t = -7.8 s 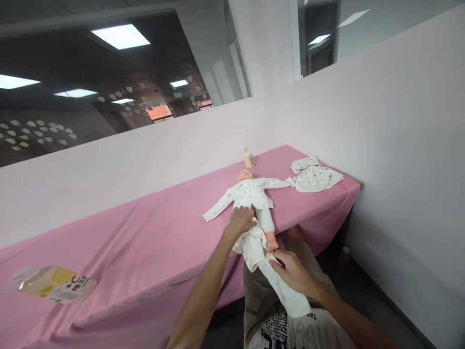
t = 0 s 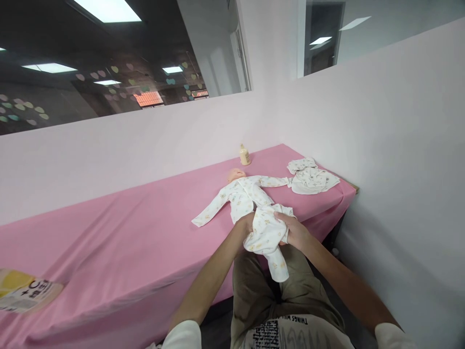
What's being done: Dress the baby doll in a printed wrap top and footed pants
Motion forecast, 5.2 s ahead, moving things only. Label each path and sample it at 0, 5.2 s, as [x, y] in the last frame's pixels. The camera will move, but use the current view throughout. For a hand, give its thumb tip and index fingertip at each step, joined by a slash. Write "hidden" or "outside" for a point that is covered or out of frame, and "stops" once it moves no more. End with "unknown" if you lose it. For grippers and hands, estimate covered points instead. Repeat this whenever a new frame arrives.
left hand: [276, 213]/[275, 217] [285, 220]/[280, 215]

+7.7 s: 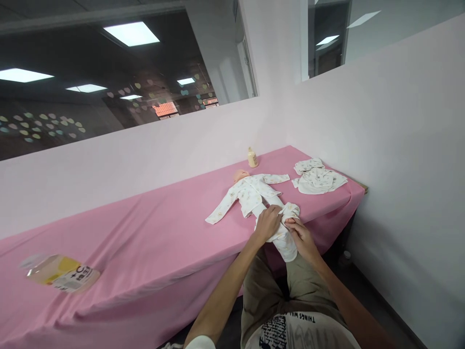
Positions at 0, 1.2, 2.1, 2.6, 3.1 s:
white printed baby pants: [285, 232] [281, 228] [280, 227] [281, 229] [274, 225]
left hand: [282, 214]/[284, 214] [268, 229]/[258, 217] [256, 214]/[257, 218] [254, 222]/[253, 219] [253, 219]/[249, 213]
right hand: [290, 230]/[282, 228] [298, 218]/[301, 220] [282, 204]/[284, 206] [278, 198]/[276, 199] [277, 204]/[276, 203]

